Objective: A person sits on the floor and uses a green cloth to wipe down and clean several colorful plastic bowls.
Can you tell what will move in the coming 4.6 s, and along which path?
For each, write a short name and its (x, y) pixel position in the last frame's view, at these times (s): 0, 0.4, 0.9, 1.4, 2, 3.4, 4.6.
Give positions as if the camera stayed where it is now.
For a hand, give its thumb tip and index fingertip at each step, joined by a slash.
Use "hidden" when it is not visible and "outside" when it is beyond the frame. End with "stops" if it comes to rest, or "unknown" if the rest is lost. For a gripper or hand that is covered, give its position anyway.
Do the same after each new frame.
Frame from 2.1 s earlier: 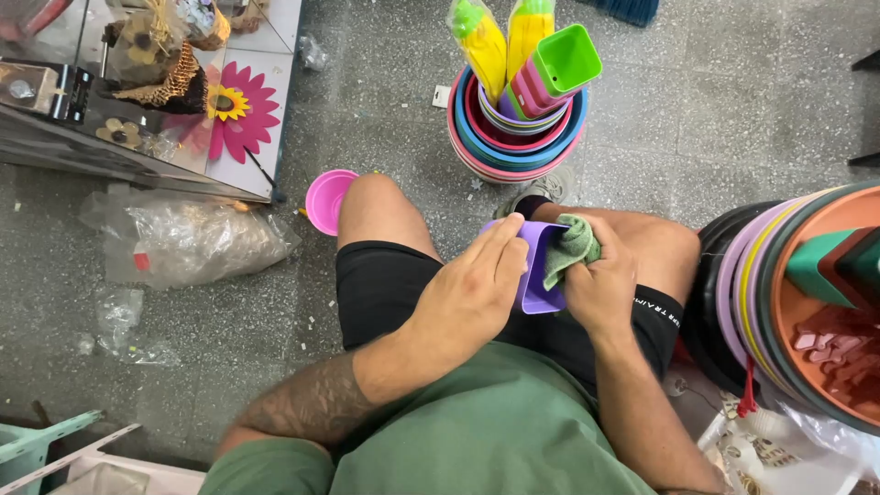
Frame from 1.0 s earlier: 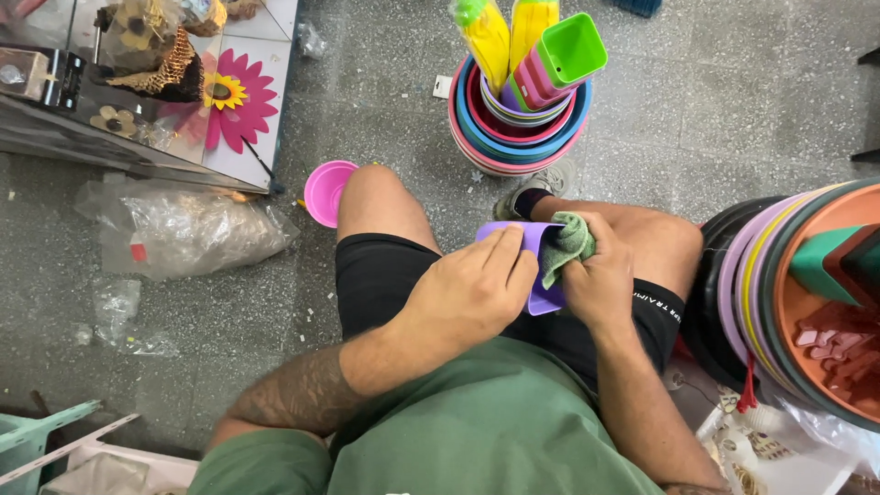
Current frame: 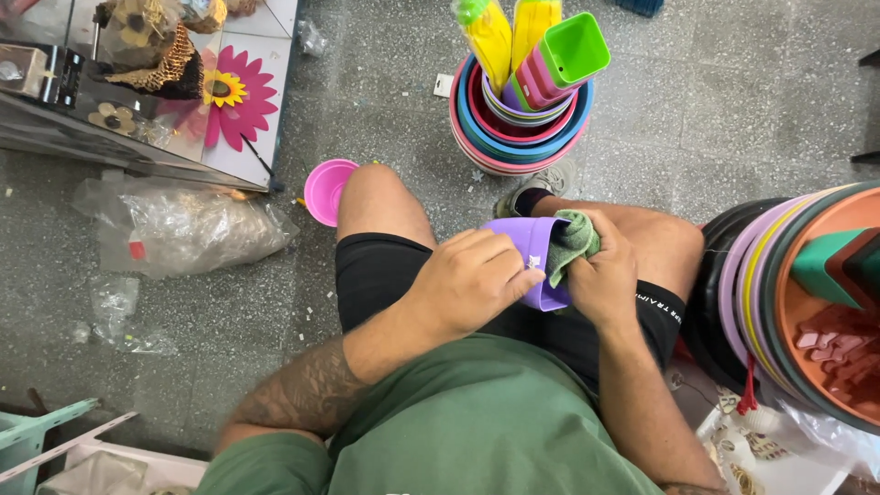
purple square plastic pot: (531, 258) (529, 274) (529, 281) (529, 275) (529, 268) (530, 228) (539, 248)
left hand: (541, 267)/(506, 277) (554, 289)/(557, 226) (558, 311)/(558, 233) (551, 295)/(555, 232) (557, 285)/(552, 225) (536, 247)/(540, 193) (546, 278)/(562, 220)
right hand: (565, 242)/(561, 219) (553, 256)/(545, 224) (558, 258)/(548, 231) (556, 251)/(545, 221) (558, 245)/(546, 219) (552, 230)/(560, 234) (585, 215)/(589, 229)

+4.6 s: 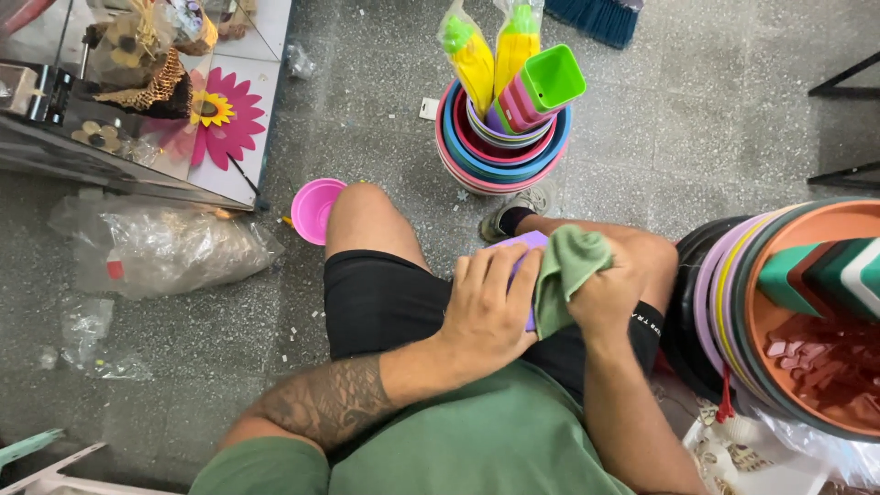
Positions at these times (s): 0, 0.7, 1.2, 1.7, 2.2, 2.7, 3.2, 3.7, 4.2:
purple square plastic pot: (524, 269) (538, 260) (585, 241) (600, 274) (586, 258) (536, 231) (555, 252) (541, 259) (534, 267)
green cloth: (568, 272) (596, 274) (621, 268) (532, 322) (573, 320) (637, 279) (608, 287) (579, 285) (571, 306)
left hand: (531, 299)/(545, 242) (547, 274)/(521, 200) (510, 242)/(478, 242) (508, 223)/(509, 242) (549, 292)/(515, 185) (521, 247)/(505, 203) (548, 276)/(541, 226) (562, 329)/(530, 222) (510, 245)/(524, 260)
right hand: (566, 238)/(571, 251) (577, 249)/(587, 251) (597, 239)/(611, 233) (589, 238)/(606, 223) (582, 243)/(603, 219) (599, 263)/(624, 229) (599, 261)/(598, 272) (578, 251)/(597, 298) (564, 296)/(581, 300)

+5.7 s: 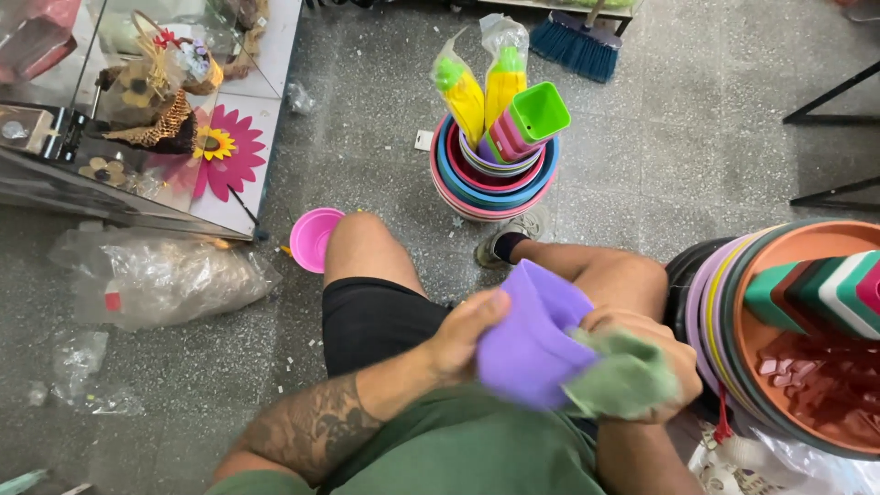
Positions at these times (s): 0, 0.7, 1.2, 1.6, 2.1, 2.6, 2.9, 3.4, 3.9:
purple square plastic pot: (533, 337) (533, 296) (536, 324) (552, 328) (548, 342) (549, 331) (563, 343) (526, 334) (514, 305)
green cloth: (619, 374) (564, 371) (574, 374) (625, 363) (634, 395) (613, 383) (648, 372) (599, 370) (661, 303)
left hand: (509, 292)/(528, 298) (557, 350)/(506, 254) (528, 328)/(534, 279) (518, 298)/(548, 288) (505, 305)/(546, 326) (531, 325)/(541, 275) (524, 294)/(549, 315) (503, 291)/(526, 289) (459, 271)/(504, 266)
right hand: (586, 364)/(590, 359) (552, 337)/(553, 339) (553, 352)/(591, 310) (609, 381)/(628, 322) (627, 410)/(633, 350) (599, 362)/(620, 337) (599, 356)/(623, 320) (585, 366)/(601, 324) (611, 322)/(641, 277)

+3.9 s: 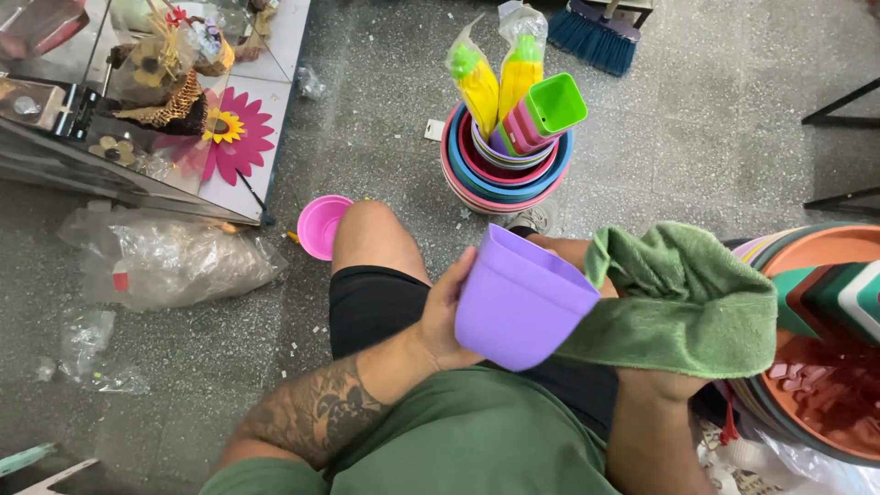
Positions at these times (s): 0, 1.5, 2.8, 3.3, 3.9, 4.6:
purple square plastic pot: (523, 298) (609, 268) (642, 284) (670, 283) (571, 293) (570, 303)
green cloth: (677, 302) (604, 338) (570, 321) (584, 322) (631, 316) (645, 310)
left hand: (467, 262)/(513, 259) (454, 213)/(493, 169) (476, 309)/(462, 303) (470, 317)/(473, 299) (573, 366)/(541, 235) (581, 351)/(539, 240)
right hand: (624, 320)/(657, 275) (616, 301)/(619, 250) (688, 330)/(651, 271) (628, 342)/(638, 264) (585, 363)/(632, 282) (649, 315)/(661, 283)

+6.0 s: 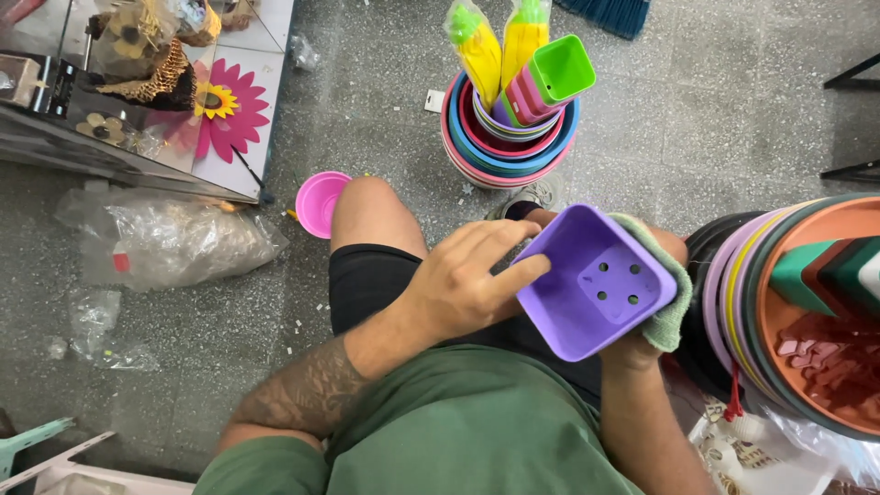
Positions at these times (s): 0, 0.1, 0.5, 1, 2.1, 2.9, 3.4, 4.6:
purple square plastic pot: (593, 282) (592, 287) (608, 277) (611, 283) (558, 278) (495, 289) (526, 273) (547, 275)
green cloth: (667, 296) (667, 298) (686, 311) (690, 302) (609, 311) (552, 315) (573, 312) (595, 313)
left hand: (557, 293)/(552, 252) (552, 283)/(543, 267) (546, 274)/(511, 268) (537, 270)/(557, 266) (530, 299)/(546, 279) (533, 288)/(530, 254) (533, 271)/(515, 226) (508, 250)/(519, 204)
right hand: (649, 286)/(649, 250) (640, 286)/(643, 246) (633, 290)/(651, 230) (608, 309)/(643, 224) (559, 338)/(614, 235) (512, 359)/(545, 262) (524, 331)/(580, 241) (526, 350)/(605, 247)

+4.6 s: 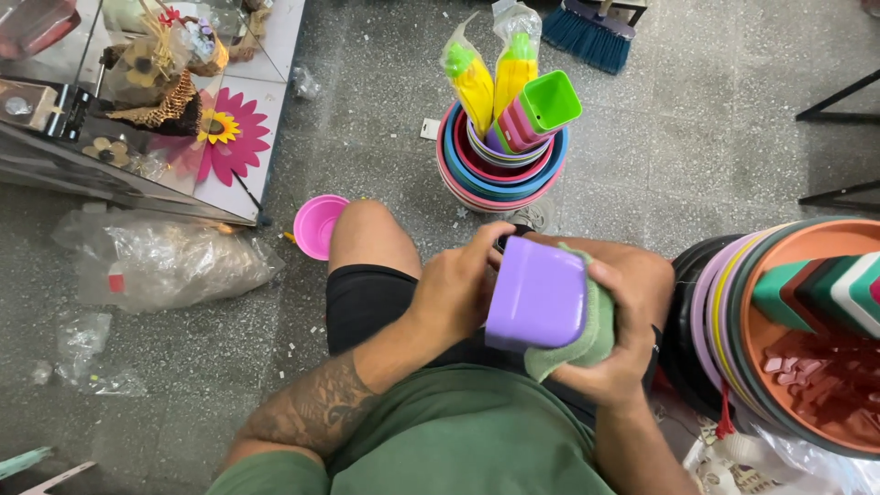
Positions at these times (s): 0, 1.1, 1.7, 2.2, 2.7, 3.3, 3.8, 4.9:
purple square plastic pot: (538, 294) (563, 283) (459, 223) (298, 176) (336, 193) (322, 178) (301, 184) (301, 184)
green cloth: (584, 330) (634, 313) (537, 259) (492, 235) (500, 215) (490, 219) (525, 203) (571, 200)
stack of green and pink square pots: (538, 111) (538, 111) (538, 111) (538, 111) (538, 111) (538, 111) (538, 111) (516, 96)
left hand: (500, 271)/(510, 227) (533, 341)/(523, 218) (482, 297)/(445, 172) (326, 199)/(266, 167) (359, 208)/(313, 191) (345, 181)/(310, 171) (494, 121)/(458, 52) (519, 114)/(499, 66)
right hand: (520, 368)/(592, 266) (637, 347)/(616, 249) (560, 253)/(536, 240) (506, 227)/(495, 215) (512, 206)/(505, 198) (505, 210)/(496, 204) (608, 186)/(577, 167) (647, 191)/(602, 166)

